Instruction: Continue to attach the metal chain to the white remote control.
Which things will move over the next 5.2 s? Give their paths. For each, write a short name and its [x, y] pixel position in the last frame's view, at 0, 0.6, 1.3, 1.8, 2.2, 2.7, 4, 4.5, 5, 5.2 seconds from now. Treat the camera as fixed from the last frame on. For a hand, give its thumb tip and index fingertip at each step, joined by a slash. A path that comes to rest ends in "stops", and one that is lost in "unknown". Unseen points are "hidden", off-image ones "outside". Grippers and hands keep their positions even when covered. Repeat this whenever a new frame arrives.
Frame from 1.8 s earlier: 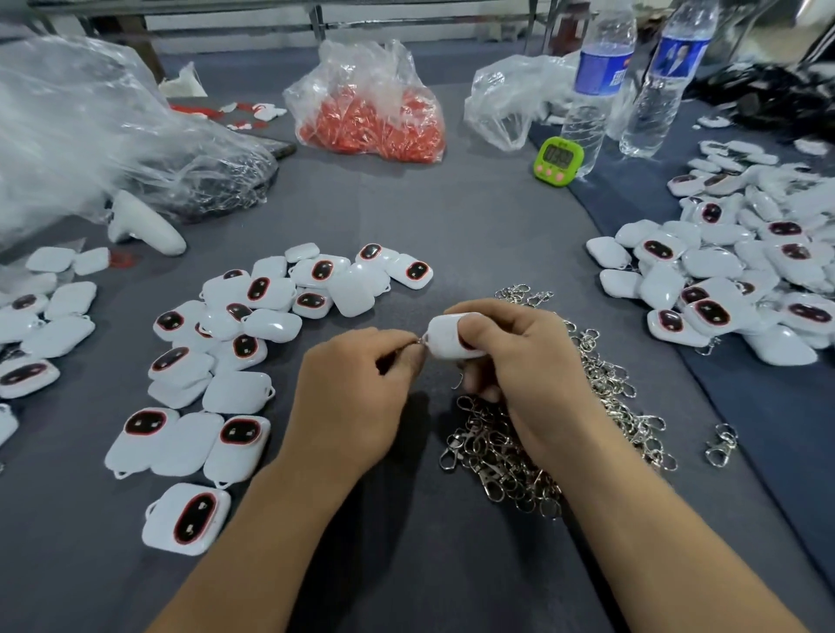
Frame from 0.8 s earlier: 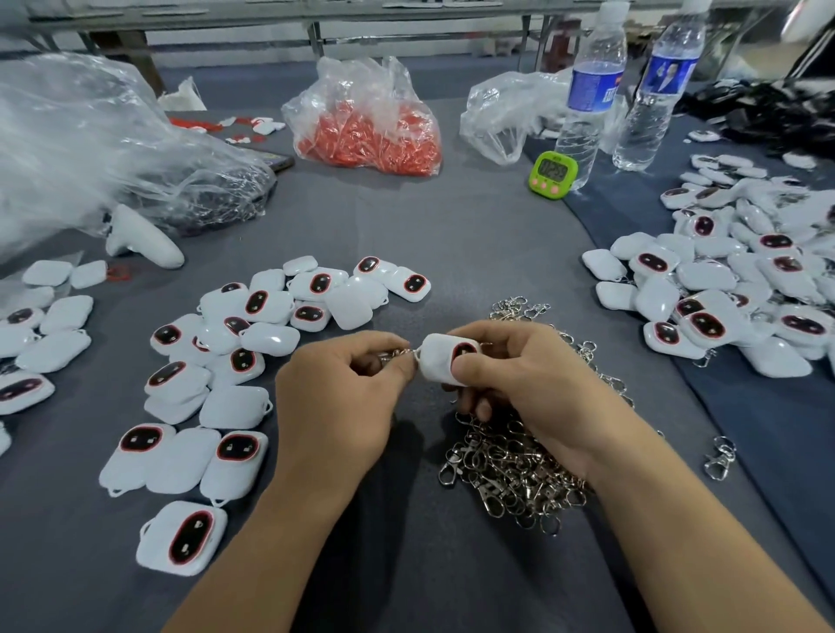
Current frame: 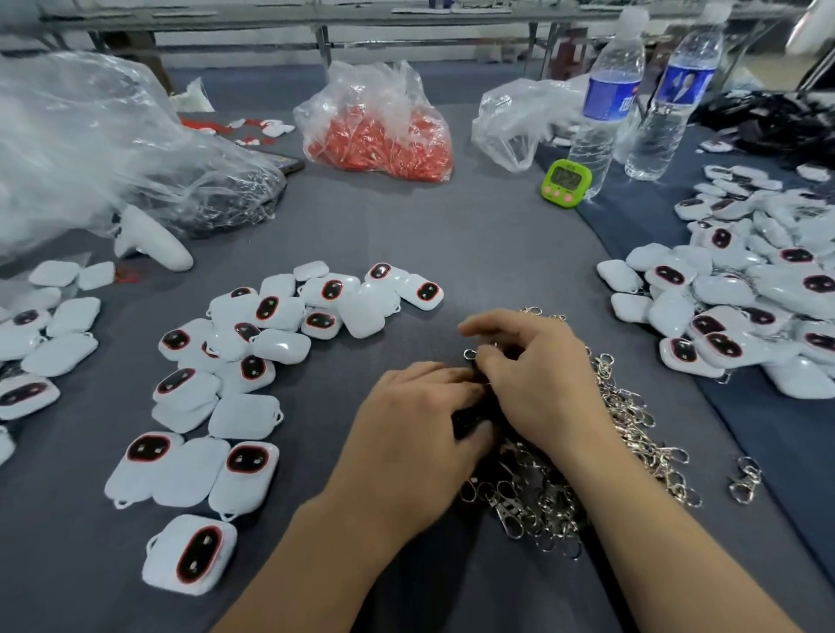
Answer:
white remote control: [421, 291] [415, 311] [472, 358] [474, 358] [428, 412] [473, 359] [474, 366] [482, 365] [485, 347] [459, 359]
metal keychain clasp: hidden [416, 396] [417, 394] [424, 374] [420, 364] [415, 353] [427, 385] [437, 391] [382, 354] [405, 385]
left hand: [499, 420]/[503, 390] [412, 354]/[412, 356] [413, 351]/[420, 347] [421, 378]/[430, 366] [340, 314]/[332, 302] [408, 363]/[415, 352] [424, 394]/[429, 378] [429, 391]/[438, 384] [382, 364]/[384, 363] [409, 386]/[405, 384]
right hand: [483, 349]/[457, 330] [425, 333]/[413, 310] [418, 379]/[437, 357] [427, 375]/[425, 371] [386, 422]/[362, 380] [413, 366]/[412, 361] [434, 377]/[419, 369] [438, 387]/[428, 384] [457, 367]/[464, 337] [459, 370]/[442, 353]

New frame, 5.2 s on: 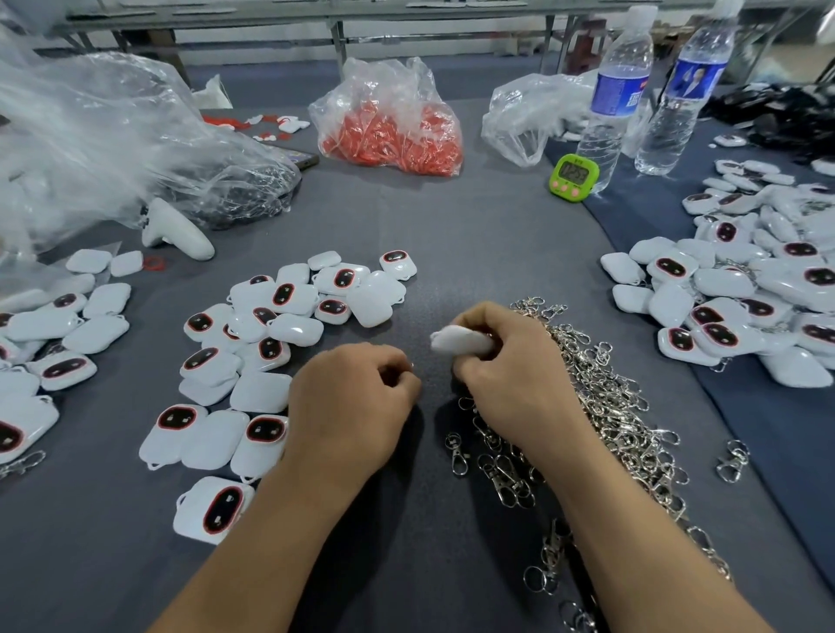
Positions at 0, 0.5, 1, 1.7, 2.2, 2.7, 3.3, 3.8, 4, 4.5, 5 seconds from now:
white remote control: [462, 342] [449, 357] [447, 364] [458, 341] [460, 338] [448, 331] [453, 338] [459, 339] [464, 331] [467, 340] [447, 338]
metal keychain clasp: [411, 367] hidden hidden [426, 349] [439, 367] [420, 348] [431, 365] [435, 364] [444, 342] [456, 370] [447, 354]
left hand: [414, 368]/[412, 366] [428, 376]/[426, 372] [419, 379]/[408, 392] [433, 355]/[430, 355] [441, 356]/[454, 350] [422, 349]/[433, 347] [442, 368]/[449, 360] [444, 368]/[448, 362] [451, 348]/[458, 337] [463, 373]/[468, 373] [437, 381]/[425, 405]
right hand: [462, 354]/[446, 337] [461, 357]/[445, 339] [455, 364]/[442, 348] [462, 342]/[455, 321] [464, 332]/[453, 317] [457, 323]/[447, 307] [450, 328]/[440, 313] [460, 317]/[453, 325] [476, 293]/[466, 338] [473, 325]/[459, 326] [451, 334]/[432, 322]

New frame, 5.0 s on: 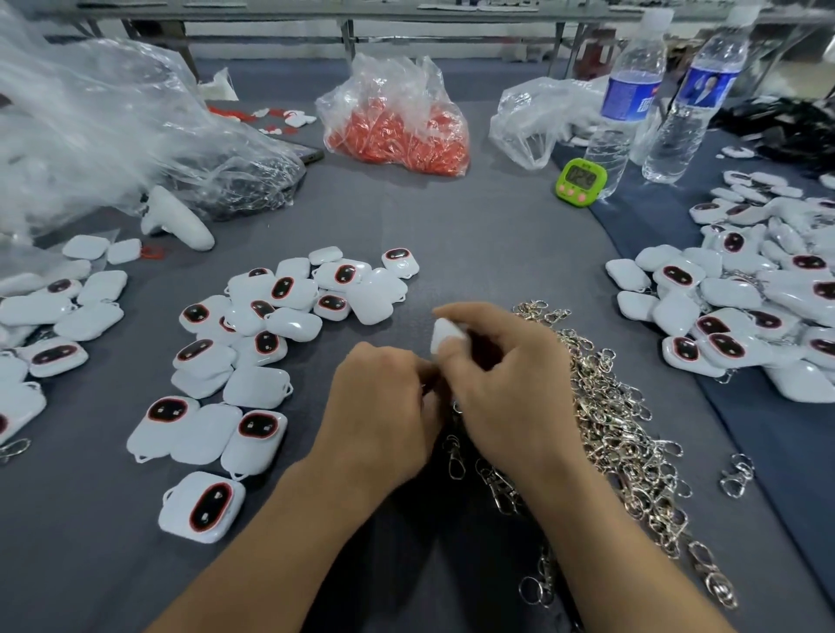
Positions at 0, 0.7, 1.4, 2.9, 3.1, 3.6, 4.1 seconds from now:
white remote control: [447, 338] [446, 344] hidden [438, 388] [433, 381] hidden hidden
white remote control: [370, 303] [370, 303] [370, 303] [370, 303] [370, 303] [370, 303] [392, 337]
metal keychain clasp: [447, 355] [435, 331] [452, 358] [432, 345] [434, 342] hidden hidden
left hand: [436, 382]/[423, 406] [434, 324]/[454, 335] [443, 340]/[434, 374] [426, 330]/[436, 322] [424, 332]/[437, 329] [406, 329]/[417, 320] [404, 343]/[400, 307]
right hand: [452, 334]/[433, 322] [462, 337]/[452, 310] [440, 361]/[429, 356] [436, 351]/[434, 354] [445, 345]/[438, 355] [628, 269]/[596, 276] [468, 363]/[461, 332]

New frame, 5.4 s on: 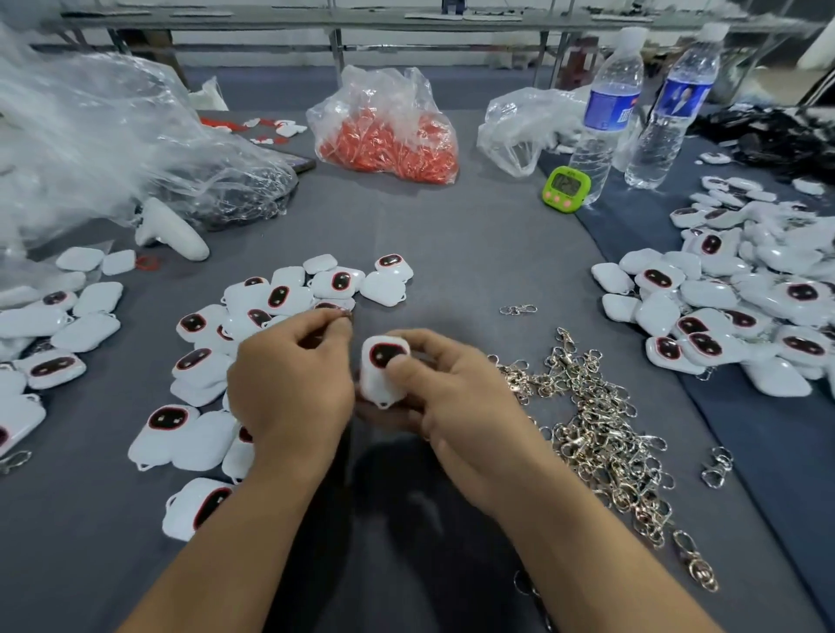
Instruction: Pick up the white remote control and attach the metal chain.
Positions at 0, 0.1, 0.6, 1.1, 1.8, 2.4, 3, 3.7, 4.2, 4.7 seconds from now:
white remote control: [384, 369] [395, 353] [448, 348] [458, 356] [476, 350] [463, 357] [481, 350] [471, 339] [463, 334] [445, 359]
metal keychain clasp: [344, 313] [337, 313] [418, 333] [416, 338] [428, 353] [423, 361] [433, 360] [408, 344] [413, 374] hidden
left hand: [333, 310]/[332, 304] [326, 312]/[324, 308] [412, 337]/[420, 330] [401, 340]/[422, 316] [412, 351]/[423, 319] [415, 360]/[424, 348] [426, 356]/[434, 348] [403, 343]/[412, 335] [413, 376]/[413, 376] [428, 381]/[427, 374]
right hand: [382, 369]/[372, 350] [393, 367]/[387, 354] [417, 351]/[435, 333] [408, 356]/[407, 356] [434, 350]/[430, 350] [428, 358]/[428, 340] [437, 349]/[433, 352] [438, 348]/[427, 340] [450, 342]/[426, 320] [433, 350]/[434, 351]

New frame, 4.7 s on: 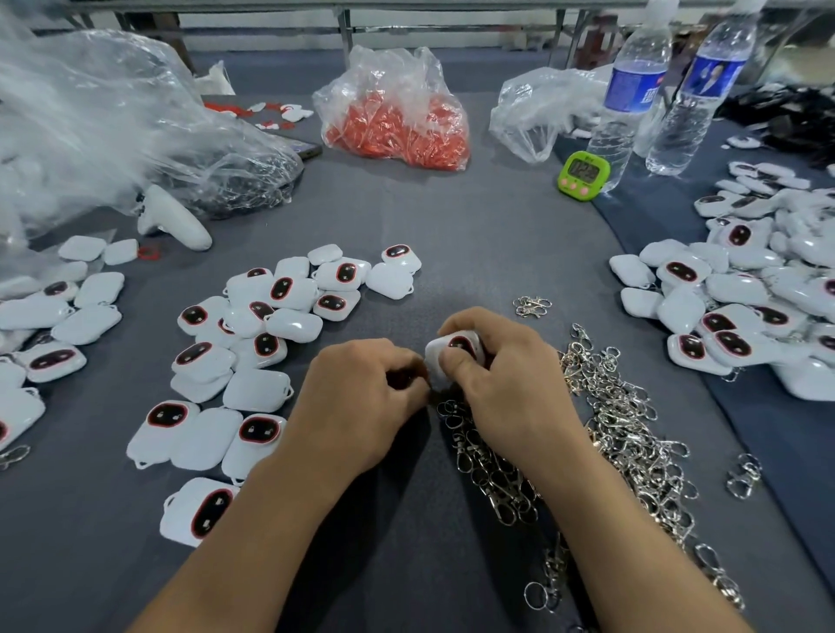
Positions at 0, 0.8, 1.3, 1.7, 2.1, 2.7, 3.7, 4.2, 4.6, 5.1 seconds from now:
white remote control: [453, 356] [458, 360] [466, 354] [468, 338] [475, 344] [477, 342] [483, 346] [486, 336] [480, 338] [475, 340]
metal keychain clasp: hidden hidden [436, 366] [437, 361] [444, 364] [438, 362] [462, 355] [454, 347] [449, 352] [440, 349]
left hand: [435, 380]/[434, 371] [431, 369]/[436, 360] [442, 374]/[438, 368] [442, 345]/[448, 336] [450, 370]/[444, 374] [454, 366]/[450, 368] [444, 353]/[453, 346] [443, 345]/[447, 348] [445, 353]/[442, 345] [436, 350]/[439, 340]
right hand: [441, 347]/[442, 348] [450, 351]/[445, 348] [461, 346]/[452, 339] [462, 330]/[452, 324] [462, 342]/[456, 326] [470, 329]/[458, 319] [473, 334]/[462, 334] [478, 326]/[472, 313] [469, 331]/[462, 316] [460, 331]/[458, 321]

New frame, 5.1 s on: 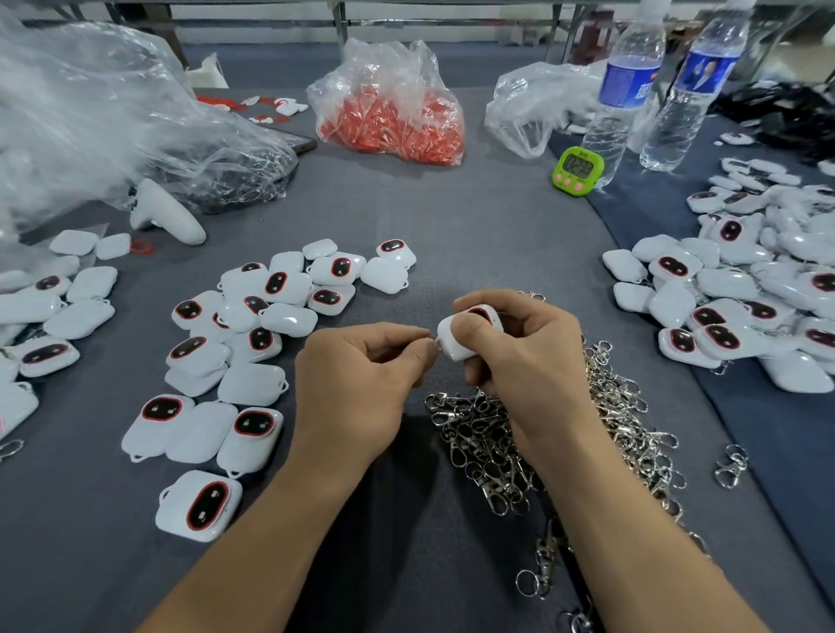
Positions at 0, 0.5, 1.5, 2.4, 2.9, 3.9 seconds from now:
white remote control: [287, 320] [287, 320] [287, 320] [287, 320] [287, 320] [442, 329]
left hand: [430, 344]/[433, 333] [429, 336]/[417, 341] [428, 344]/[436, 329] [422, 354]/[423, 353] [388, 348]/[376, 308] [415, 329]/[413, 304]
right hand: [454, 325]/[451, 314] [450, 328]/[449, 321] [462, 320]/[456, 309] [441, 333]/[439, 326] [513, 314]/[521, 277] [429, 340]/[426, 328]

